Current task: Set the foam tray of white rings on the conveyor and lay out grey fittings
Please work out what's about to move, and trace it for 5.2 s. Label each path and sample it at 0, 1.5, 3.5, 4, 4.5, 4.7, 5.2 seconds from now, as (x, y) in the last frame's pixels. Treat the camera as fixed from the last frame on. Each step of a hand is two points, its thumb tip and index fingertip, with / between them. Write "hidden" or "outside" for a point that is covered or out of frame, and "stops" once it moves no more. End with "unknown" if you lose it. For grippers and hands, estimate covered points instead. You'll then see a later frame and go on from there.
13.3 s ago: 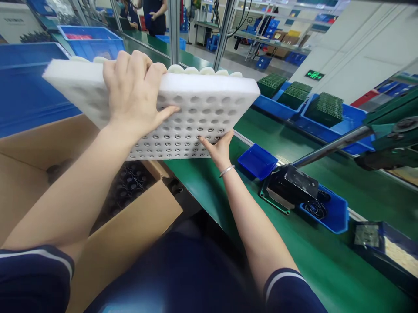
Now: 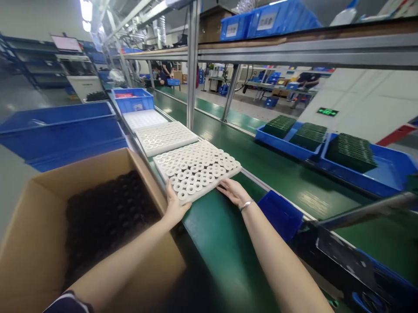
bunch of four grey fittings: hidden hidden hidden (252, 301) outside (302, 311) (294, 308)
left hand: (190, 201)/(170, 180) (123, 242)/(135, 238) unknown

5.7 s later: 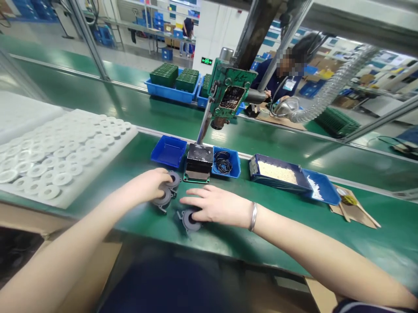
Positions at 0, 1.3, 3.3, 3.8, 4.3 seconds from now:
bunch of four grey fittings: (178, 202) (207, 203) hidden (204, 199) (204, 199)
bunch of four grey fittings: hidden hidden outside (45, 262) (131, 203)
left hand: (159, 191)/(170, 185) (205, 231)/(203, 186) outside unknown
right hand: (198, 214)/(198, 214) (209, 226)/(207, 190) unknown

